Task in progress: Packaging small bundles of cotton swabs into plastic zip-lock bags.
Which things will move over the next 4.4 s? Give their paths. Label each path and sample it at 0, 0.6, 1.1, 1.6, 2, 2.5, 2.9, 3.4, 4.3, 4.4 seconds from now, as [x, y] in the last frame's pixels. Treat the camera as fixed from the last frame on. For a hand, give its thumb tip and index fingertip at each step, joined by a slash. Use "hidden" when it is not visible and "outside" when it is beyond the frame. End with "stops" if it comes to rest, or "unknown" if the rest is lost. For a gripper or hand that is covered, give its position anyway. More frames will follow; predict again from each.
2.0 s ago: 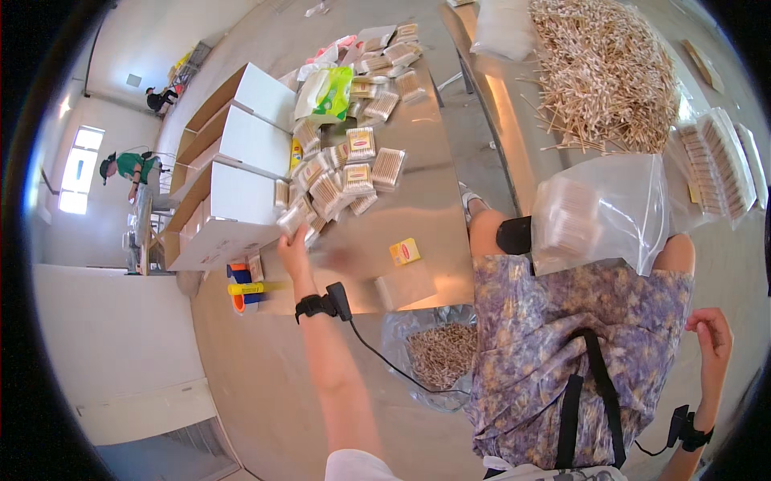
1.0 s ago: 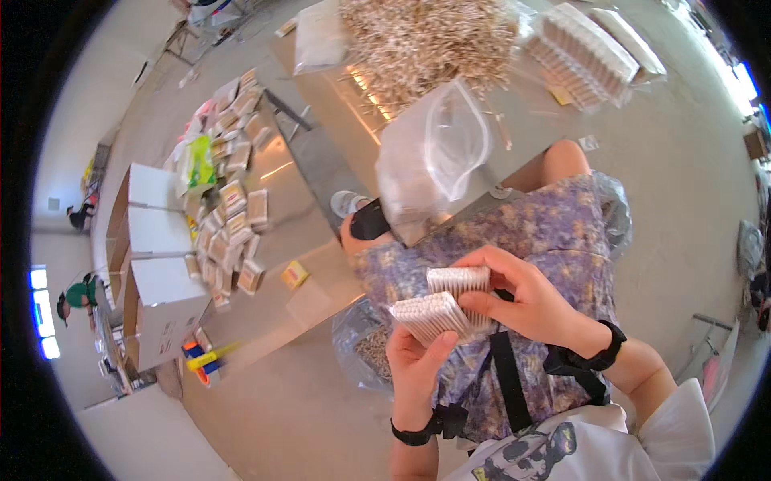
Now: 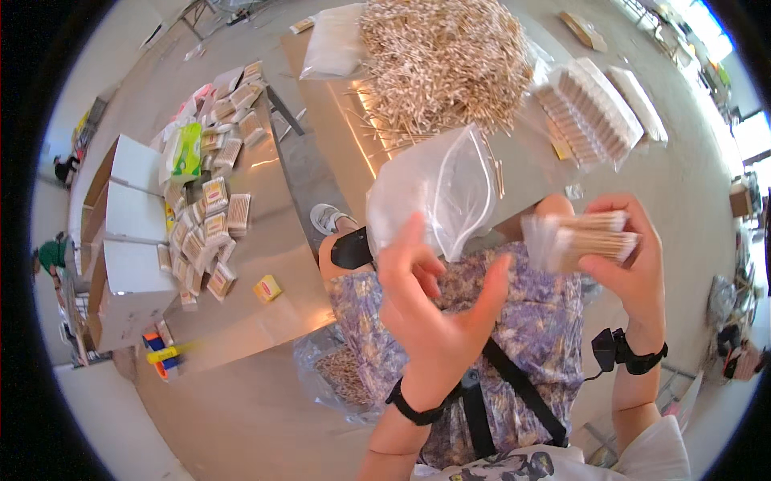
large clear zip-lock bag: [430, 196] [428, 210] [416, 212] [420, 210] [426, 206] [415, 209] [406, 212] [398, 222] [381, 214] [391, 208]
pair of cotton swab packs: [581, 242] [438, 203] [422, 222] [433, 216] [441, 211] [429, 216] [412, 222] [371, 235] hidden hidden
left hand: [505, 266]/[436, 215] [488, 240]/[461, 213] [464, 236]/[429, 207] [456, 237]/[419, 206] [459, 235]/[419, 206] [461, 234]/[420, 207] [455, 236]/[420, 209] [426, 262]/[374, 231] [391, 242]/[379, 223] [394, 239]/[383, 219]
right hand: [577, 264]/[584, 221] [452, 213]/[442, 186] [463, 241]/[448, 232] [444, 189]/[443, 172] [467, 199]/[456, 181] [480, 236]/[473, 231] [429, 197]/[401, 177] [466, 207]/[437, 171] [373, 233]/[371, 169] [392, 226]/[390, 157]

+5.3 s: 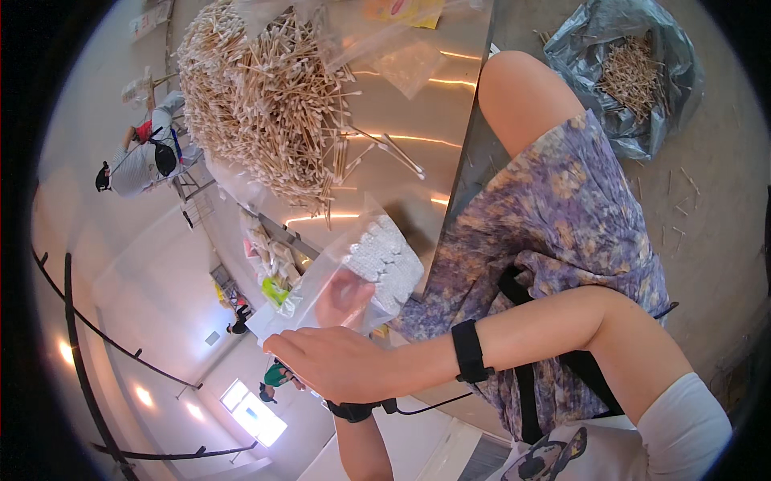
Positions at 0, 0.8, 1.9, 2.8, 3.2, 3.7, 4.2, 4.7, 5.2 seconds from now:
large clear zip-lock bag: [349, 274] [347, 272] [341, 291] [357, 247] [364, 234] [362, 236] [329, 291] stops
pair of cotton swab packs: hidden hidden hidden hidden [324, 337] [334, 309] [341, 340] [420, 382] [455, 389]
left hand: [357, 300]/[347, 291] [331, 321]/[325, 314] [319, 285]/[310, 274] outside [348, 326]/[321, 328] [348, 313]/[332, 307] [343, 349]/[342, 346] [439, 381]/[418, 367] [457, 381]/[448, 391]
right hand: [302, 372]/[274, 346] [299, 354]/[277, 329] [367, 223]/[364, 199] [429, 186]/[419, 178] [449, 172]/[437, 165] [425, 172]/[415, 163] [469, 213]/[460, 194] [446, 384]/[415, 361] [474, 382]/[458, 352]

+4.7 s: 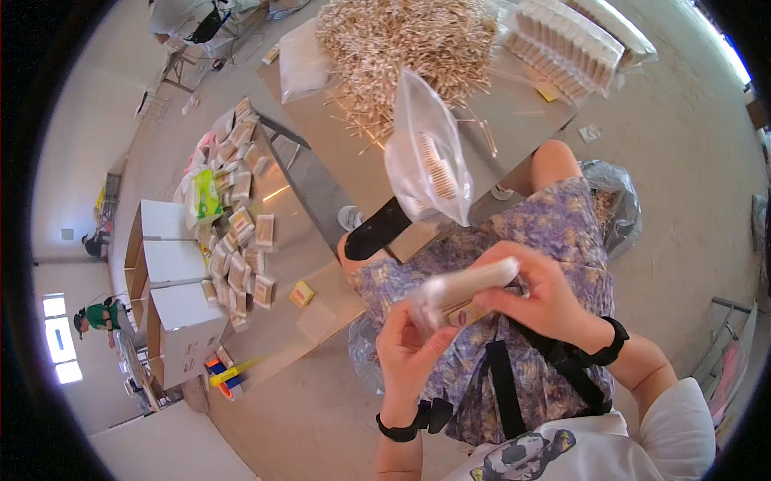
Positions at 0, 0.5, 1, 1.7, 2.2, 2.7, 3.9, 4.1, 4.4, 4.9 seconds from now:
large clear zip-lock bag: [425, 154] [425, 154] [425, 154] [432, 163] [434, 165] [431, 168] [425, 179] [402, 189] [412, 180] [488, 154]
pair of cotton swab packs: [464, 295] [505, 306] [563, 203] [424, 163] [420, 172] [426, 180] [435, 186] [393, 206] [414, 192] hidden
left hand: [446, 327]/[437, 297] [470, 328]/[475, 327] [419, 196]/[370, 169] [475, 179]/[444, 158] [487, 177]/[437, 142] [491, 175]/[436, 140] [463, 175]/[418, 142] [468, 175]/[424, 142] [471, 173]/[430, 137] [465, 223]/[431, 212]
right hand: [479, 314]/[467, 266] [530, 295]/[503, 276] [571, 247]/[558, 195] [482, 161]/[464, 128] [452, 160]/[438, 138] [471, 167]/[467, 145] [484, 181]/[465, 176] [437, 190]/[421, 175] [465, 171]/[433, 154] [568, 111]/[561, 94]

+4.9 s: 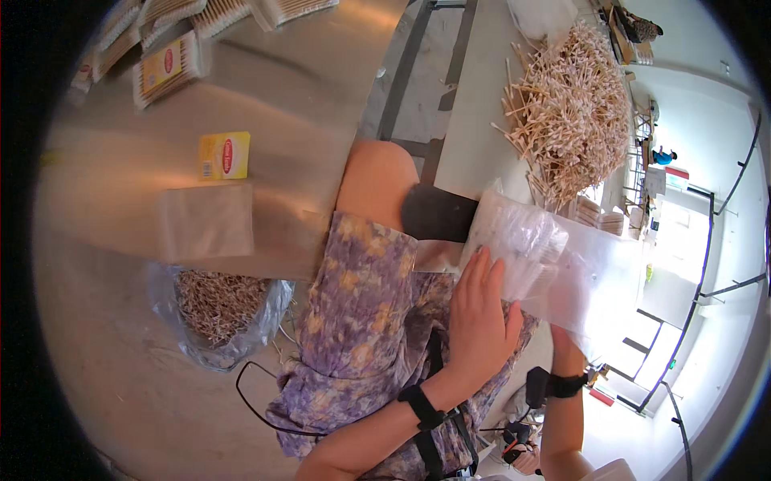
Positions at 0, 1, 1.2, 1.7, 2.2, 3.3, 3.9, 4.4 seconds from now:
large clear zip-lock bag: [549, 267] [546, 260] [549, 260] [555, 262] [553, 267] [533, 243] [520, 240] [520, 240]
left hand: [510, 301]/[499, 264] [491, 280]/[481, 266] [490, 272]/[480, 269] [486, 271]/[473, 235] [510, 268]/[481, 219] [520, 235]/[483, 158] [190, 14]/outside [305, 19]/outside
right hand: [573, 283]/[576, 268] [552, 263]/[541, 247] [563, 257]/[546, 242] [551, 260]/[555, 244] [534, 263]/[538, 249] [533, 243]/[528, 228] [493, 327]/[487, 311] [485, 333]/[480, 319]

